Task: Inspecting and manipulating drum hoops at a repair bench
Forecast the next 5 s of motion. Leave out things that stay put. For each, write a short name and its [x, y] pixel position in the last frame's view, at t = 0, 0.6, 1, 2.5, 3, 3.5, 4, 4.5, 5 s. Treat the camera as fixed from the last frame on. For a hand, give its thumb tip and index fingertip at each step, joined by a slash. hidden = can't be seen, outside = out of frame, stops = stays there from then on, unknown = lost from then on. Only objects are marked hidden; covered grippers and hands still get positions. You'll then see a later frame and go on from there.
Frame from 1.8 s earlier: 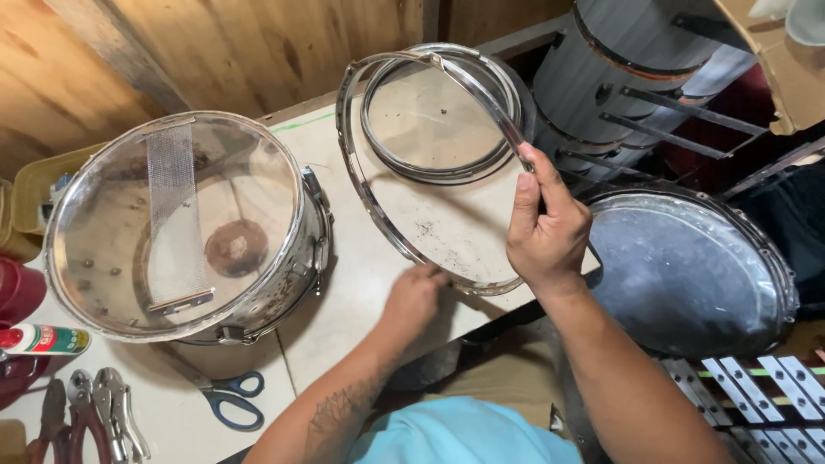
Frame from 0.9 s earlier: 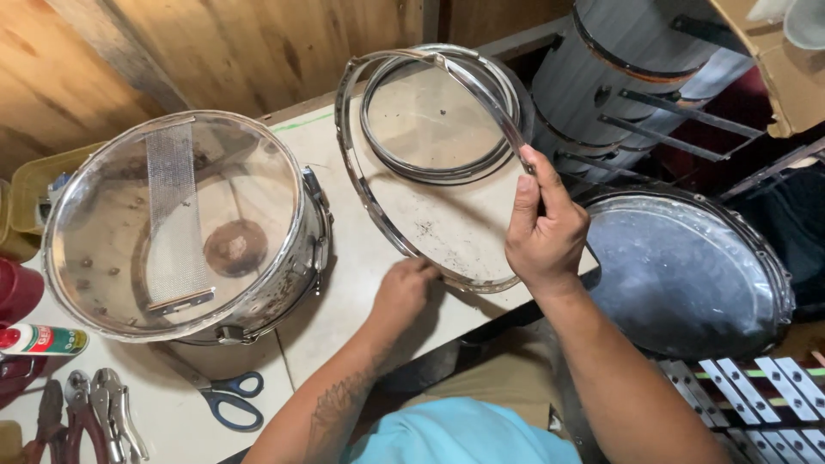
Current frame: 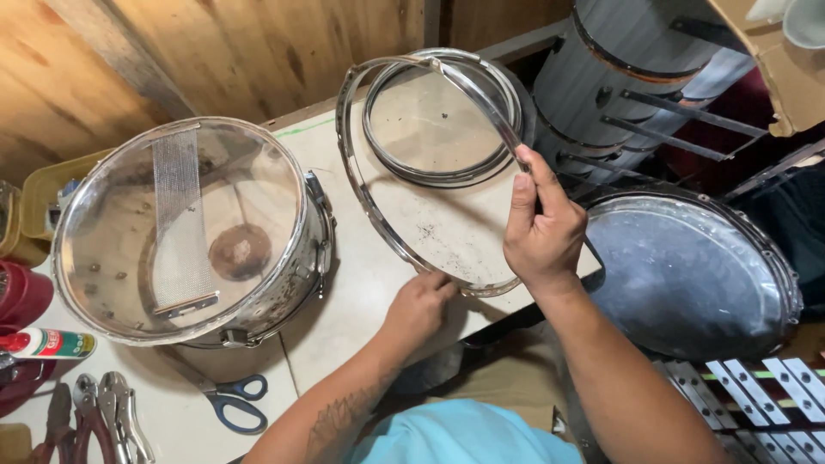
chrome drum hoop with lug ears: [434, 175] [434, 178] [427, 178] [426, 175] [425, 175] [422, 164] [410, 162] [413, 165] [412, 170]
left hand: [449, 295]/[456, 292] [409, 279]/[415, 278] [410, 279]/[415, 278] [424, 285]/[430, 283] [448, 301]/[450, 297] [447, 307]/[449, 297] [447, 297]/[449, 291] [438, 300]/[442, 288] [428, 293]/[434, 286]
right hand: [528, 175]/[521, 150] [532, 180]/[526, 154] [525, 181]/[519, 156] [519, 182]/[513, 153] [515, 177]/[512, 150] [495, 146]/[492, 121] [485, 140]/[480, 118] [491, 144]/[487, 120] [495, 149]/[487, 124]

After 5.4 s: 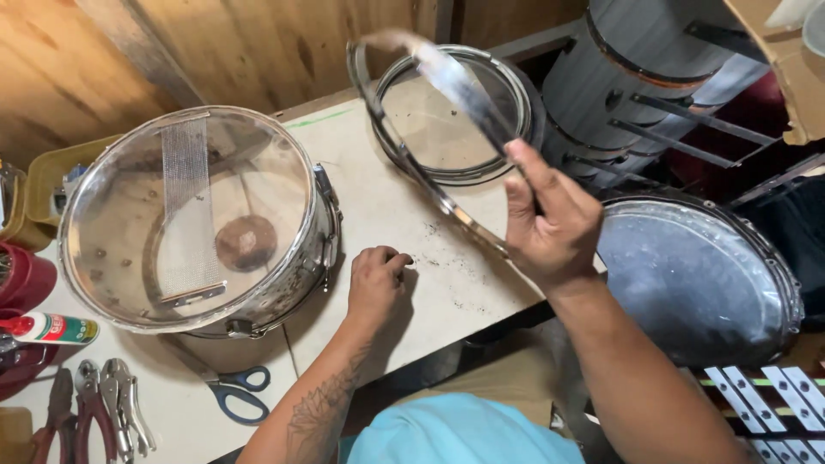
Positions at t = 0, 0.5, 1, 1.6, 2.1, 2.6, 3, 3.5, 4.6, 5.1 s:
chrome drum hoop with lug ears: [445, 148] [454, 173] [471, 166] [471, 172] [466, 174] [462, 171] [479, 168] [480, 167] [479, 163] [490, 169]
left hand: [398, 281]/[408, 264] [411, 276]/[423, 257] [462, 270]/[472, 267] [469, 276]/[481, 269] [468, 283]/[475, 269] [480, 299]/[478, 284] [463, 275]/[473, 262] [450, 263]/[455, 260] [432, 268]/[425, 258] [442, 282]/[441, 281]
right hand: [512, 180]/[512, 145] [526, 165]/[519, 136] [551, 146]/[541, 118] [549, 141]/[532, 115] [545, 147]/[531, 119] [532, 147]/[526, 116] [553, 133]/[540, 105] [561, 136]/[549, 109] [593, 183]/[592, 164] [605, 206]/[614, 189]

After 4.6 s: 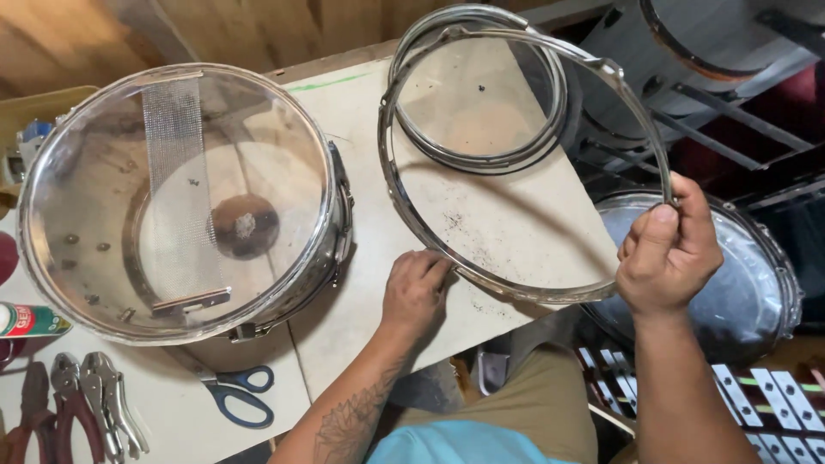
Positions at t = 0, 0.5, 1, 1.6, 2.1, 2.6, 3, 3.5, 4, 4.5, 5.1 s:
chrome drum hoop with lug ears: [526, 165] [532, 168] [513, 181] [504, 182] [503, 184] [506, 185] [504, 188] [501, 192] [505, 191] [534, 194] [533, 209]
left hand: [456, 272]/[449, 261] [466, 289]/[465, 287] [458, 303]/[472, 287] [443, 282]/[453, 268] [464, 295]/[471, 280] [436, 284]/[445, 267] [432, 275]/[438, 264] [458, 297]/[461, 288] [427, 285]/[434, 271] [424, 275]/[433, 266] [447, 280]/[446, 269]
right hand: [667, 205]/[664, 179] [665, 224]/[674, 203] [646, 230]/[647, 210] [637, 241]/[640, 223] [626, 236]/[639, 220] [616, 240]/[639, 223] [611, 240]/[639, 224] [599, 244]/[627, 227] [602, 242]/[633, 225] [620, 226]/[648, 213] [586, 116]/[569, 105]

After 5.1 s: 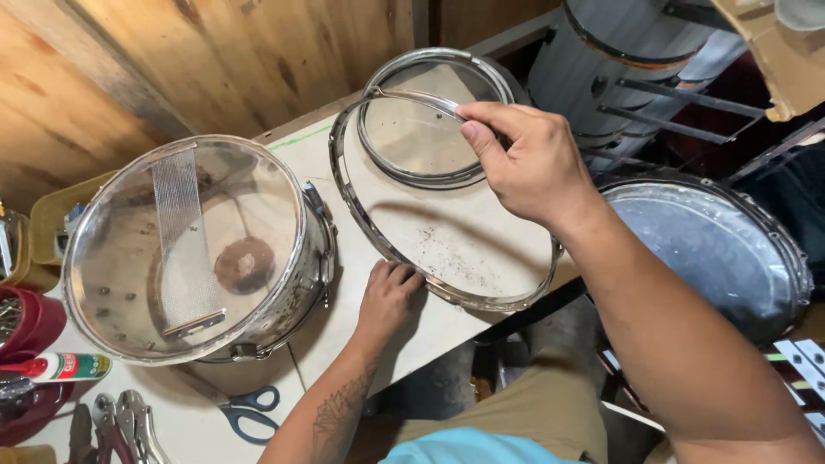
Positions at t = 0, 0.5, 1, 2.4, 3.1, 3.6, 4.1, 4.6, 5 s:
left hand: [426, 288]/[424, 278] [425, 286]/[424, 278] [418, 285]/[416, 277] [427, 290]/[430, 289] [425, 304]/[433, 294] [420, 304]/[424, 292] [443, 316]/[443, 301] [448, 321]/[447, 310] [413, 287]/[416, 283]
right hand: [467, 120]/[453, 115] [477, 128]/[459, 117] [475, 130]/[460, 117] [487, 154]/[485, 129] [492, 177]/[484, 136] [485, 178]/[468, 138] [473, 169]/[456, 125] [469, 171]/[453, 125] [474, 172]/[459, 124]

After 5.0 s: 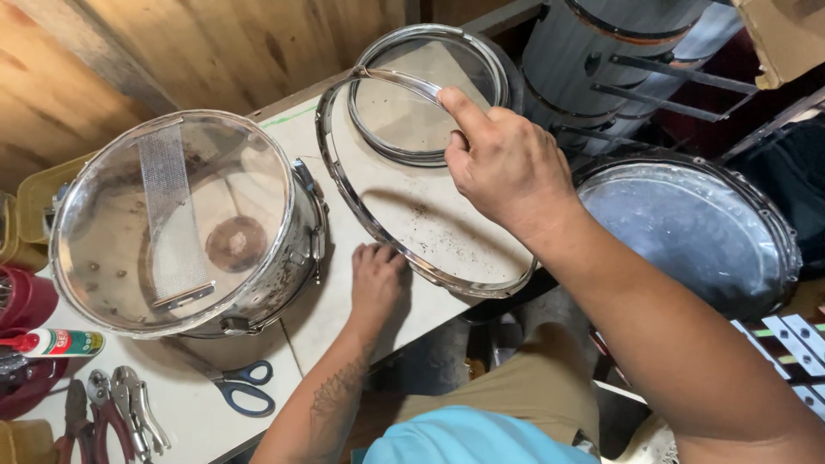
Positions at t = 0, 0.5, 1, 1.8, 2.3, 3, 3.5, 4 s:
chrome drum hoop with lug ears: [427, 182] [433, 182] [436, 161] [438, 164] [433, 163] [427, 163] [423, 163] [413, 174]
left hand: [405, 265]/[408, 261] [408, 265]/[407, 257] [434, 270]/[431, 261] [422, 275]/[434, 267] [435, 282]/[447, 274] [437, 285]/[447, 276] [432, 281]/[445, 273] [413, 271]/[419, 263]
right hand: [461, 141]/[446, 92] [477, 124]/[462, 95] [521, 143]/[522, 113] [531, 149]/[523, 119] [523, 147]/[515, 119] [518, 143]/[508, 116] [510, 145]/[501, 116] [487, 147]/[500, 134]

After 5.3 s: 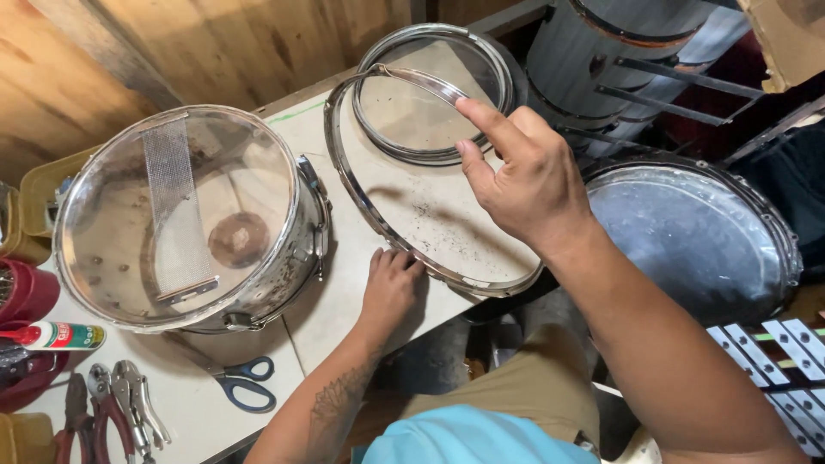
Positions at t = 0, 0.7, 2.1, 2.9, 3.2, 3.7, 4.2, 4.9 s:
chrome drum hoop with lug ears: [433, 179] [432, 178] [428, 181] [429, 180] [429, 181] [424, 180] [423, 181] [402, 142]
left hand: [422, 279]/[427, 266] [424, 288]/[435, 270] [416, 283]/[420, 269] [407, 276]/[409, 261] [398, 269]/[402, 256] [404, 269]/[407, 255] [422, 288]/[430, 277] [404, 258]/[414, 255]
right hand: [468, 143]/[460, 103] [458, 134]/[454, 86] [459, 140]/[447, 97] [462, 143]/[448, 97] [460, 143]/[445, 97] [453, 143]/[439, 99] [453, 145]/[438, 101] [475, 161]/[446, 144]

